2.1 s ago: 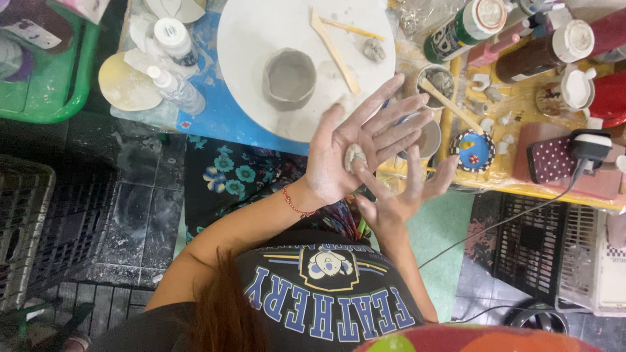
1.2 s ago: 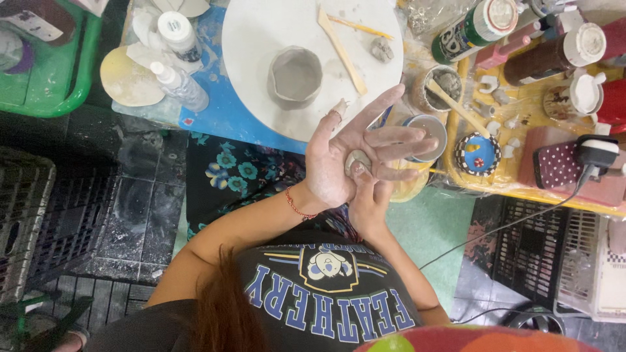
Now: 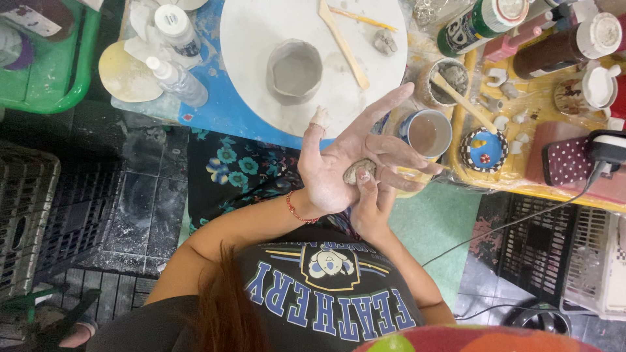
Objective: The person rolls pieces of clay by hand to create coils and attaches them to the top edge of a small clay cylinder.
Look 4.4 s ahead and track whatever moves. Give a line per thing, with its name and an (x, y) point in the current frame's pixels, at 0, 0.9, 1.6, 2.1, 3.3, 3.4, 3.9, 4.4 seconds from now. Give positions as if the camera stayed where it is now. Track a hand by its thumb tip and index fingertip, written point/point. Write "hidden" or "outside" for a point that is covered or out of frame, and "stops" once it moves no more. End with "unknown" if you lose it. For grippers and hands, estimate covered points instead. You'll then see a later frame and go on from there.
small lump of gray clay rolled into a coil: (359, 172) (436, 141) (391, 162) (373, 165) (358, 178) (356, 174) (351, 177) (349, 182)
left hand: (313, 110)/(398, 95) (345, 122)/(379, 84) (348, 115)/(399, 90) (345, 114)/(406, 92) (367, 136)/(403, 97) (357, 130)/(401, 99) (347, 124)/(394, 98) (330, 117)/(379, 101)
right hand: (366, 176)/(371, 152) (433, 143)/(447, 139) (396, 161)/(408, 159) (370, 170)/(389, 159) (357, 175)/(360, 143) (358, 174)/(362, 145) (365, 174)/(369, 146) (348, 181)/(361, 146)

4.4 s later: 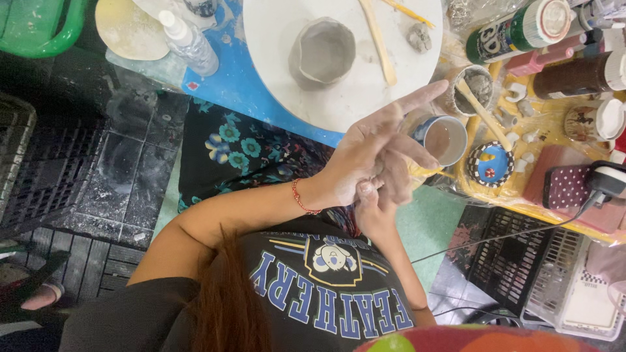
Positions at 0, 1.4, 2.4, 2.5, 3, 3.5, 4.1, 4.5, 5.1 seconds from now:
small lump of gray clay rolled into a coil: (372, 184) (372, 177) (369, 166) (369, 166) (353, 191) (365, 178) stops
left hand: (379, 117)/(425, 105) (339, 109)/(433, 130) (339, 99)/(418, 107) (340, 97)/(417, 106) (336, 119)/(432, 138) (340, 118)/(423, 127) (369, 118)/(422, 117) (377, 123)/(415, 99) (357, 126)/(427, 122)
right hand: (366, 181)/(381, 145) (376, 175)/(385, 153) (376, 167)/(378, 142) (376, 169)/(380, 143) (386, 189)/(354, 142) (374, 183)/(385, 149) (367, 185)/(406, 135) (393, 189)/(432, 148) (358, 190)/(461, 158)

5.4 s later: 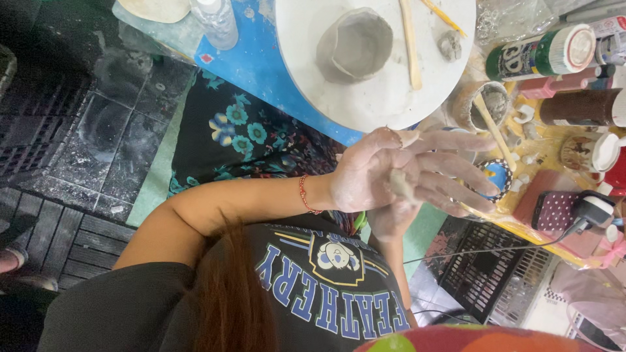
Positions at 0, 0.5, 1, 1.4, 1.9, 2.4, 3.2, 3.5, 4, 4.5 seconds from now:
small lump of gray clay rolled into a coil: (400, 185) (385, 187) (381, 187) (381, 180) (389, 190) hidden hidden hidden hidden hidden
left hand: (397, 140)/(451, 159) (430, 156)/(474, 136) (415, 165)/(465, 175) (412, 153)/(470, 143) (391, 144)/(445, 133) (421, 124)/(462, 127) (420, 148)/(463, 77) (431, 132)/(491, 75) (363, 179)/(422, 19) (369, 192)/outside
right hand: (395, 188)/(408, 149) (360, 200)/(390, 148) (377, 191)/(395, 158) (380, 183)/(396, 152) (385, 183)/(401, 138) (424, 177)/(441, 139) (425, 178)/(458, 110) (407, 175)/(476, 125) (442, 151)/(557, 72) (428, 172)/(526, 106)

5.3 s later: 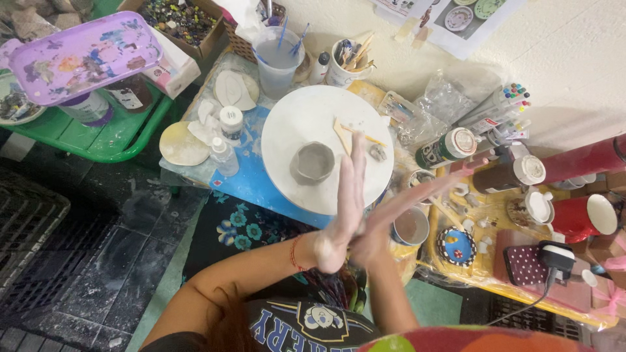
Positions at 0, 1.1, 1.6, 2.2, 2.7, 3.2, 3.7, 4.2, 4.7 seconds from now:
left hand: (321, 235)/(350, 151) (361, 240)/(386, 165) (359, 241)/(388, 167) (352, 268)/(390, 199) (354, 277)/(386, 179) (348, 261)/(373, 174) (340, 240)/(376, 159) (339, 209)/(381, 161) (344, 191)/(384, 155)
right hand: (390, 216)/(435, 172) (416, 264)/(462, 206) (408, 251)/(450, 193) (430, 229)/(465, 175) (430, 234)/(463, 177) (420, 238)/(447, 178) (401, 243)/(443, 186) (375, 228)/(400, 190) (387, 208)/(399, 182)

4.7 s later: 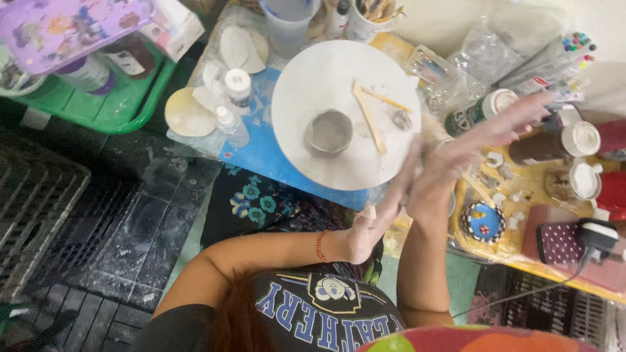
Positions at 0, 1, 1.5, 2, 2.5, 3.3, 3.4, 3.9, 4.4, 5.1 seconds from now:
small lump of gray clay rolled into a coil: hidden (370, 182) (350, 190) (359, 207) (339, 211) (309, 216) (279, 203) (276, 194) (278, 197) (299, 192)
left hand: (356, 169)/(405, 122) (361, 163)/(398, 142) (320, 163)/(371, 136) (343, 141)/(398, 119) (355, 146)/(402, 127) (297, 164)/(343, 153) (260, 158)/(300, 141) (252, 155)/(282, 134) (245, 160)/(272, 132) (271, 148)/(300, 123)
right hand: (405, 180)/(422, 150) (387, 163)/(435, 107) (364, 202)/(427, 123) (396, 213)/(402, 146) (361, 183)/(374, 111) (388, 174)/(425, 136) (339, 176)/(400, 124) (305, 157)/(362, 103) (320, 146)/(372, 94) (322, 158)/(355, 107)

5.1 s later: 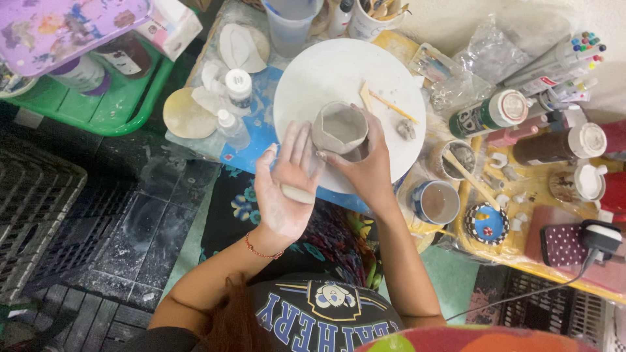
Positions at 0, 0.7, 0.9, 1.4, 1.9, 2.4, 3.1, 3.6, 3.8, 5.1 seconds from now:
small lump of gray clay rolled into a coil: (297, 194) (391, 208) (416, 222) (502, 185) (501, 162) (513, 163) (465, 186) (417, 210) (410, 218) (403, 230)
small gray clay cylinder cup: (340, 130) (468, 198) (508, 222) (612, 171) (593, 134) (614, 152) stops
left hand: (269, 149)/(299, 121) (397, 156)/(432, 156) (433, 171)/(465, 178) (520, 137)/(539, 145) (517, 113)/(530, 118) (541, 119)/(549, 119) (553, 222)/(579, 201) (437, 153)/(481, 160) (423, 157)/(473, 159) (422, 175)/(462, 164)
right hand: (322, 158)/(356, 105) (413, 200)/(502, 181) (452, 213)/(533, 212) (551, 164)/(619, 174) (549, 129)/(614, 137) (605, 170)/outside (529, 247)/(559, 232) (465, 216)/(502, 181) (471, 232)/(516, 201) (542, 251)/(551, 205)

